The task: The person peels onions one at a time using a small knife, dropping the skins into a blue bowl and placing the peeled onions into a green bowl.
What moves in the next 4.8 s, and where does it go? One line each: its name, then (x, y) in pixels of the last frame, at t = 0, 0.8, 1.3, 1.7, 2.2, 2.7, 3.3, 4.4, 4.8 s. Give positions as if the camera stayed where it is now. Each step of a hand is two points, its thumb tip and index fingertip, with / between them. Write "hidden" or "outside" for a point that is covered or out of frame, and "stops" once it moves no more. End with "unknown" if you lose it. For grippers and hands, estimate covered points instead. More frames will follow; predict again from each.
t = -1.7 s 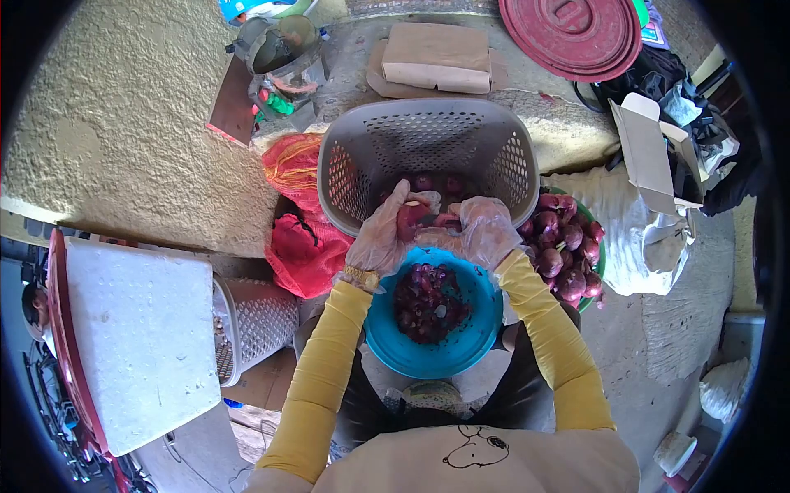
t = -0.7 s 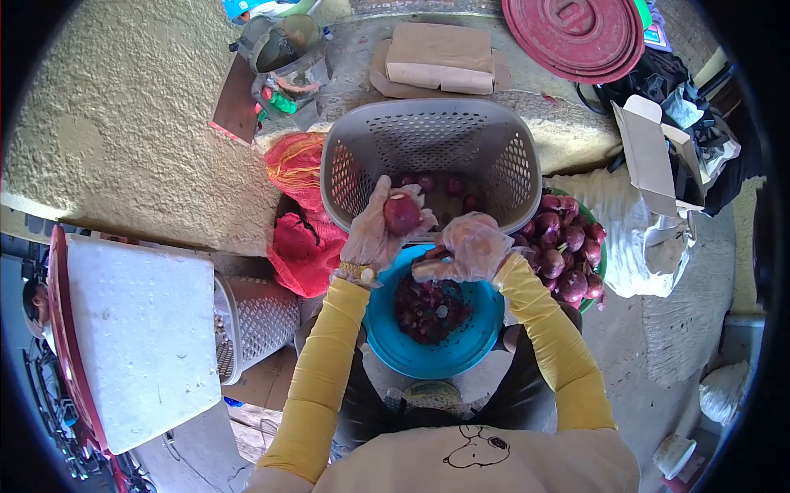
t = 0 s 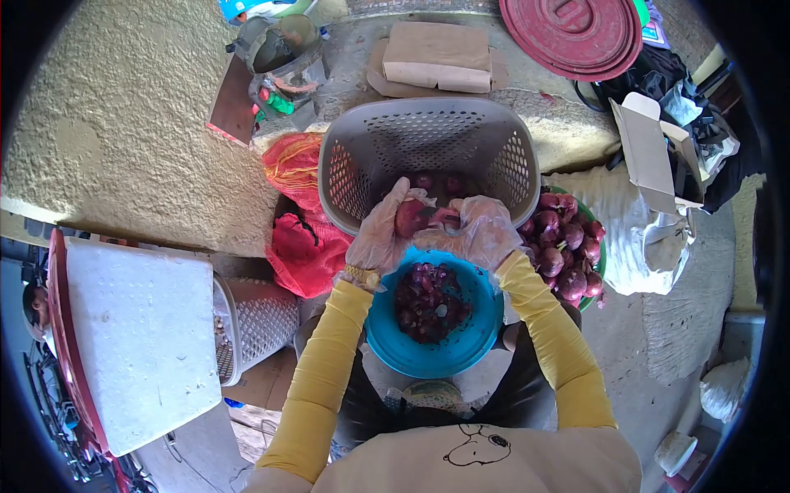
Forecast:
small knife with red handle: (442, 214) (443, 220) (441, 230) (427, 263) (440, 226) (448, 216) (447, 221) (439, 235) (445, 221)
left hand: (395, 182)/(419, 192) (402, 185)/(428, 197) (404, 185)/(427, 197) (386, 182)/(410, 192) (385, 177)/(416, 186) (398, 182)/(429, 200) (403, 185)/(435, 204) (394, 182)/(424, 196) (390, 181)/(422, 191)
right hand: (424, 243)/(453, 222) (428, 242)/(450, 223) (426, 253)/(456, 232) (421, 294)/(448, 260) (423, 259)/(446, 227) (441, 234)/(459, 207) (440, 242)/(457, 210) (426, 260)/(460, 236) (432, 246)/(452, 215)

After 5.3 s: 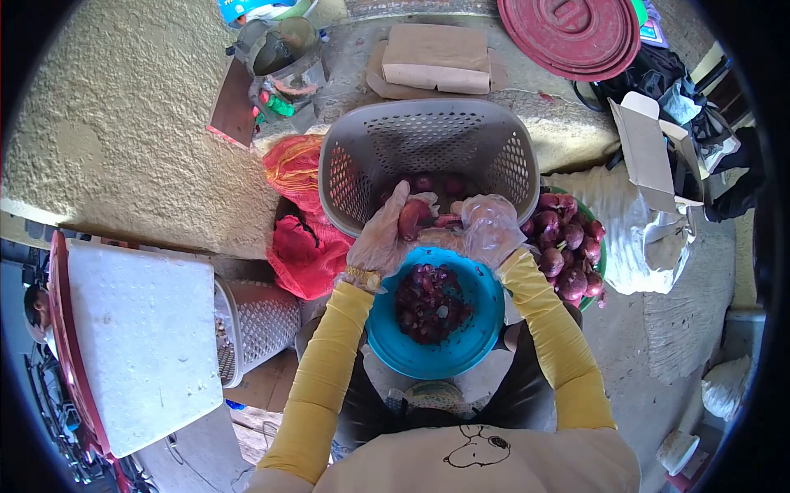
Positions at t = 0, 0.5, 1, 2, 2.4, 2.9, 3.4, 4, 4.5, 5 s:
small knife with red handle: (443, 221) (443, 225) (439, 235) (431, 254) (450, 217) (448, 223) (448, 226) (447, 226) (444, 228) (434, 258)
left hand: (397, 184)/(429, 198) (400, 189)/(425, 201) (382, 183)/(411, 189) (387, 183)/(411, 190) (393, 182)/(427, 196) (404, 187)/(437, 212) (407, 190)/(436, 211) (405, 190)/(435, 212) (402, 188)/(433, 210) (385, 182)/(411, 189)
right hand: (434, 241)/(458, 218) (434, 247)/(454, 224) (413, 293)/(444, 275) (420, 281)/(448, 253) (440, 238)/(460, 211) (444, 243)/(455, 217) (437, 248)/(457, 223) (438, 250)/(456, 220) (434, 248)/(457, 228) (420, 293)/(449, 263)

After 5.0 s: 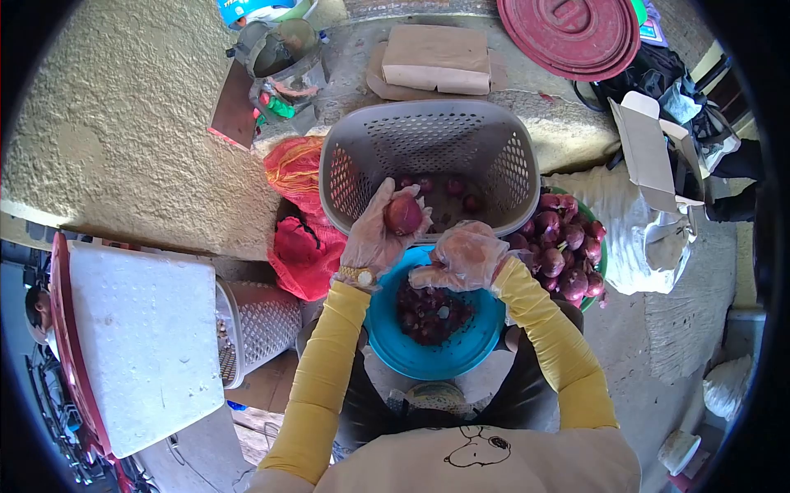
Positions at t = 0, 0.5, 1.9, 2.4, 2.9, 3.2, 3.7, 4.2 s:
small knife with red handle: (434, 259) (440, 222) stops
left hand: (385, 184)/(412, 190) (383, 183)/(406, 184) (400, 191)/(418, 186) (400, 191)/(418, 186) (401, 190)/(419, 185) (401, 193)/(421, 188) (406, 195)/(422, 193) (407, 198)/(423, 198)
right hand: (420, 294)/(449, 264) (424, 249)/(451, 228) (427, 240)/(454, 220) (426, 242)/(448, 220) (426, 241)/(454, 221) (430, 238)/(455, 220) (435, 243)/(462, 221) (427, 245)/(458, 225)

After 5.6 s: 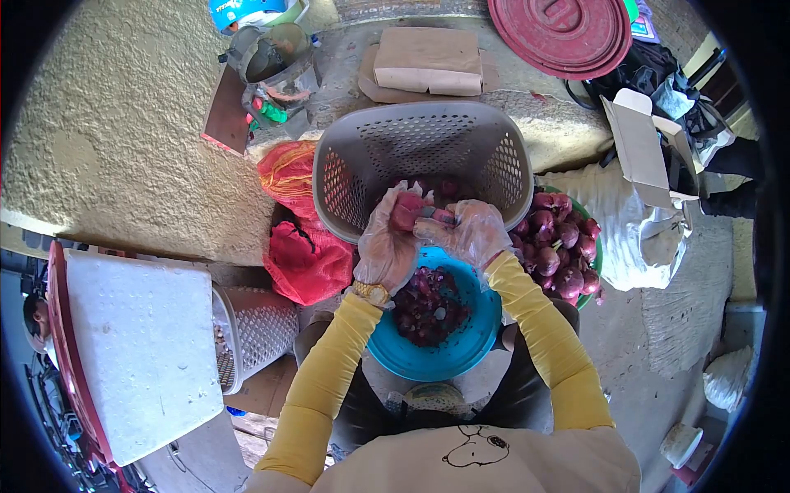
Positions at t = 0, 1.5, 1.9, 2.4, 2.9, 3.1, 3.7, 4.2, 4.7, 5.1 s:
red onion: (407, 212) (410, 212) (403, 215) (404, 216) (408, 216) (408, 216) (409, 218) (390, 206) (405, 214) (408, 217)
small knife with red handle: (438, 214) (440, 221) (444, 222) (436, 214) (435, 218) (435, 219) (435, 235) (430, 260) (438, 217) (437, 218)
left hand: (385, 193)/(404, 186) (391, 195)/(409, 184) (383, 188)/(403, 186) (390, 192)/(408, 183) (391, 195)/(409, 185) (391, 197)/(409, 185) (392, 196)/(408, 189) (368, 186)/(391, 181) (387, 190)/(410, 184) (394, 196)/(415, 190)
right hand: (415, 233)/(451, 228) (417, 239)/(439, 216) (424, 241)/(452, 220) (414, 247)/(443, 217) (411, 239)/(431, 223) (412, 238)/(430, 226) (413, 256)/(441, 233) (418, 289)/(437, 260) (413, 248)/(434, 221) (416, 245)/(429, 223)

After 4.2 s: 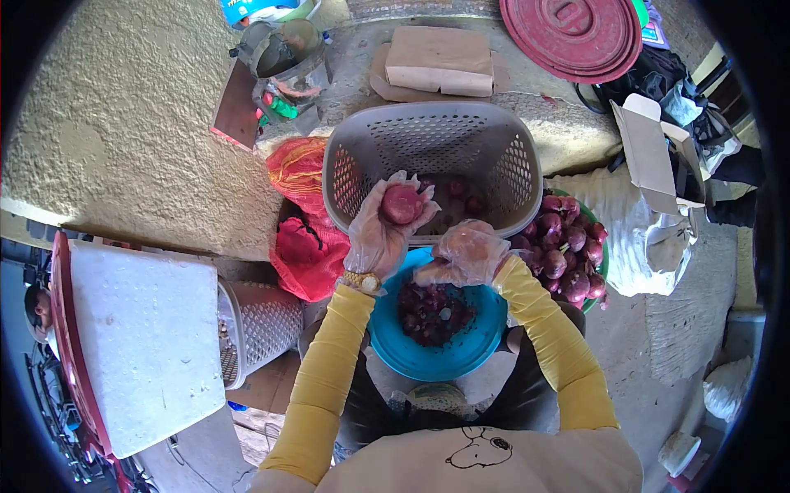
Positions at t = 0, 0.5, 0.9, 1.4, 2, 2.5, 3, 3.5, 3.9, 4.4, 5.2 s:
red onion: (401, 205) (415, 213) (419, 216) (418, 216) (418, 215) (422, 215) (406, 207) (411, 219) (412, 220) (414, 220) (402, 212)
small knife with red handle: (439, 260) (449, 217) (447, 217) (449, 217) (448, 219) (450, 221) (448, 223) (445, 225) (443, 225) (442, 227) (427, 268)
left hand: (379, 184)/(403, 180) (399, 188)/(421, 183) (406, 194)/(427, 189) (404, 193)/(429, 196) (402, 194)/(427, 187) (407, 195)/(426, 188) (390, 188)/(409, 181) (401, 191)/(423, 191) (402, 193)/(425, 192) (404, 195)/(425, 195) (390, 188)/(405, 187)
right hand: (427, 288)/(445, 260) (423, 247)/(444, 221) (426, 244)/(439, 223) (428, 240)/(447, 225) (424, 242)/(447, 232) (428, 240)/(452, 232) (418, 290)/(446, 260) (421, 254)/(439, 220) (423, 249)/(442, 219) (421, 248)/(443, 227) (419, 292)/(445, 266)

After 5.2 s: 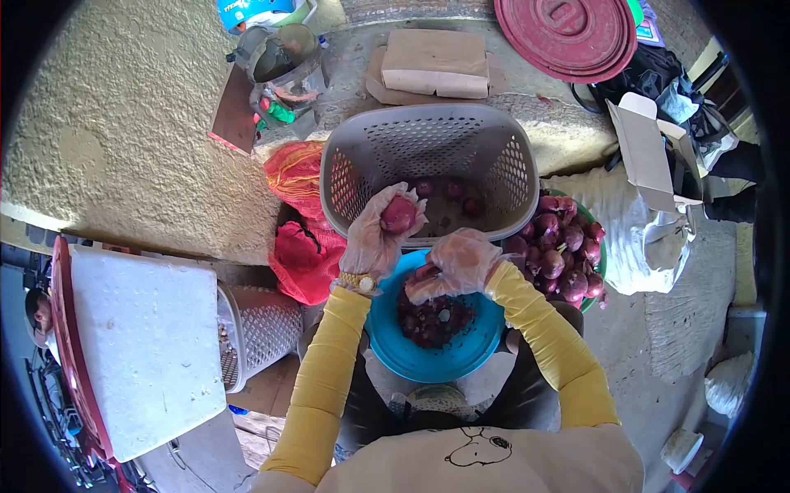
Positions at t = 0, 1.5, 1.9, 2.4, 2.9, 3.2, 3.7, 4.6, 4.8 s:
red onion: (399, 214) (413, 222) (413, 223) (405, 221) (406, 213) (407, 214) (414, 219) (419, 219) (422, 221)
small knife with red handle: (425, 270) (440, 225) (439, 227) (426, 269) (424, 276) (444, 221) (445, 220) (444, 235) (446, 234)
left hand: (387, 191)/(401, 190) (408, 199)/(426, 207) (415, 202)/(427, 208) (393, 191)/(412, 195) (386, 189)/(405, 189) (388, 192)/(413, 190) (395, 196)/(425, 194) (400, 194)/(423, 191) (414, 205)/(427, 192)
right hand: (416, 294)/(443, 268) (425, 250)/(452, 225) (426, 248)/(453, 234) (418, 293)/(447, 261) (422, 307)/(443, 276) (423, 250)/(447, 220) (421, 247)/(444, 220) (430, 256)/(456, 237) (429, 254)/(455, 240)

